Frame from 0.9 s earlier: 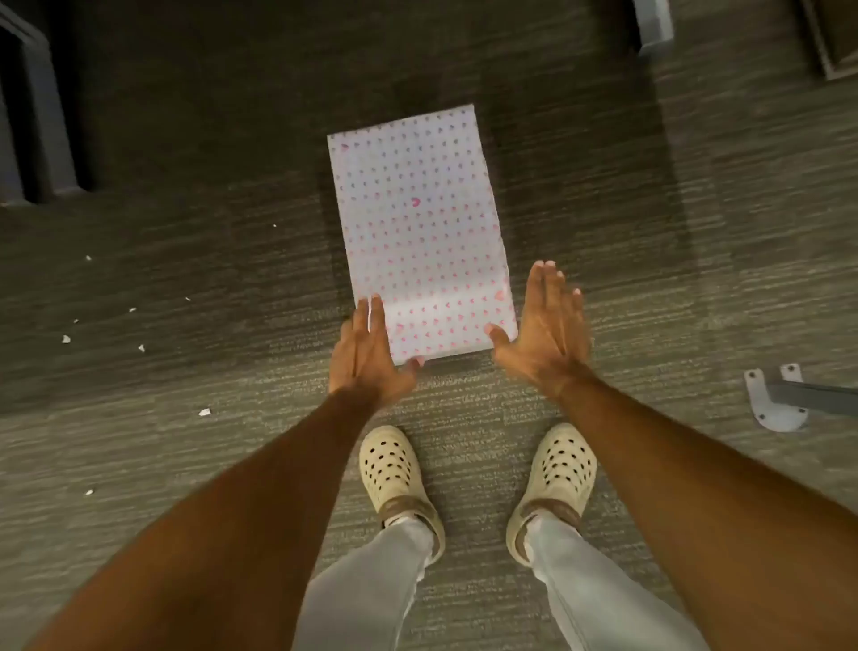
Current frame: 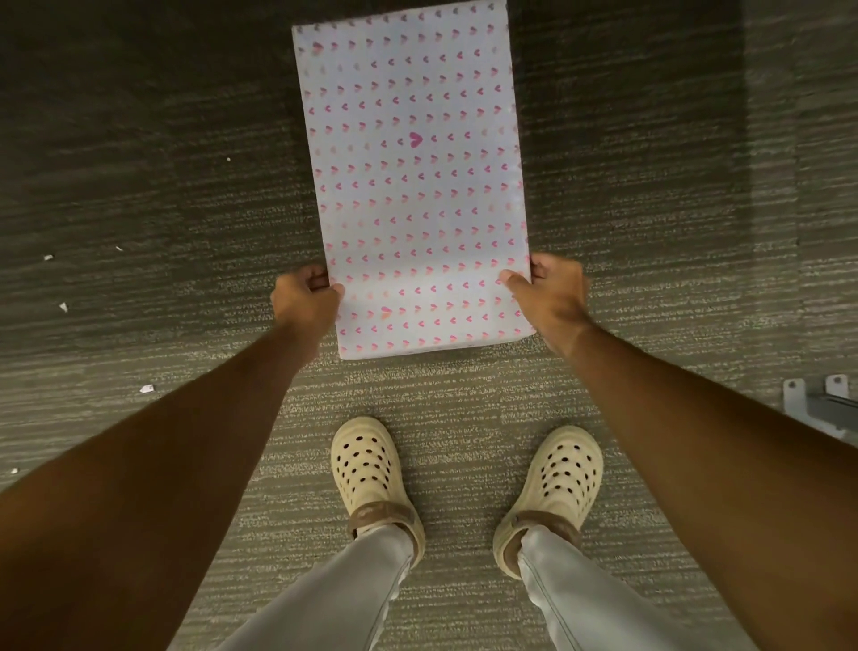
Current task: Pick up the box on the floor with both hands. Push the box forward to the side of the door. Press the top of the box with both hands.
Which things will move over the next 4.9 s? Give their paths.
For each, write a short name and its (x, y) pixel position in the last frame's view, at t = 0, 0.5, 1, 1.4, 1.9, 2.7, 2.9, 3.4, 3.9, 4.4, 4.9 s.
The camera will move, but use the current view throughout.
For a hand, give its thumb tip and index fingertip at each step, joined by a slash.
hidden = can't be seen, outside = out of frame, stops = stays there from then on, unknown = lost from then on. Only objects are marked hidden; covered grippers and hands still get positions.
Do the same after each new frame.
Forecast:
white box with pink heart pattern: (417, 181) (469, 163) (596, 82) outside outside outside outside outside stops
left hand: (337, 286)/(333, 271) (367, 265)/(363, 246) (459, 183)/(459, 163) (520, 21)/(506, 20) outside outside outside outside outside outside outside
right hand: (502, 279)/(513, 263) (565, 264)/(572, 244) (695, 188)/(697, 176) (767, 31)/(753, 34) outside outside outside outside outside outside outside

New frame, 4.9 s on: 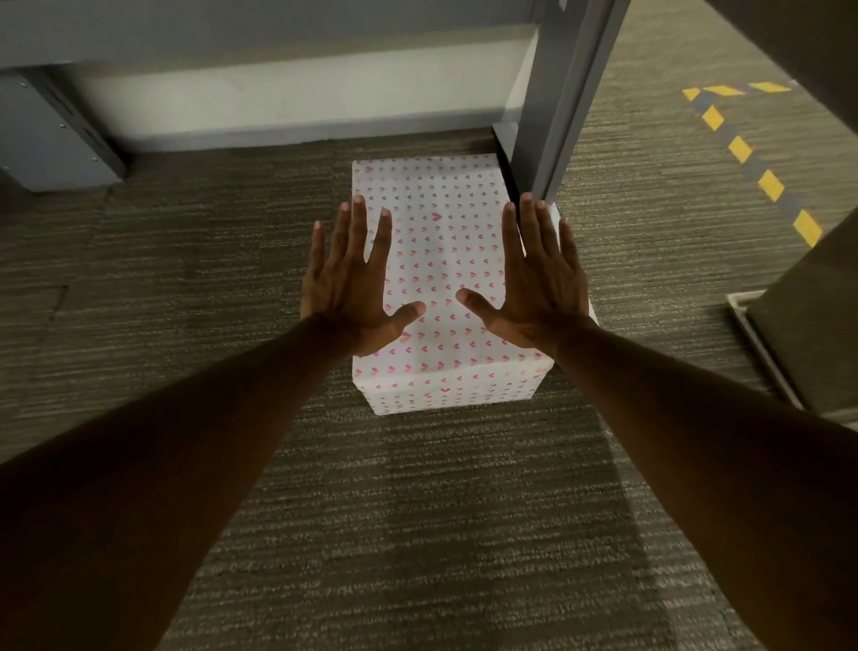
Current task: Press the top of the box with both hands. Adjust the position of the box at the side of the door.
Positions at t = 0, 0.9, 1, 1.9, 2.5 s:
white box with pink heart pattern: (441, 278) (444, 274) (444, 274) (487, 257) (488, 262)
left hand: (427, 298)/(381, 205) (360, 297)/(358, 289) (358, 296)/(360, 292) (405, 275)/(405, 263) (438, 280)/(403, 265)
right hand: (459, 288)/(513, 205) (519, 279)/(523, 289) (516, 278)/(520, 287) (564, 258)/(564, 257) (545, 261)/(571, 253)

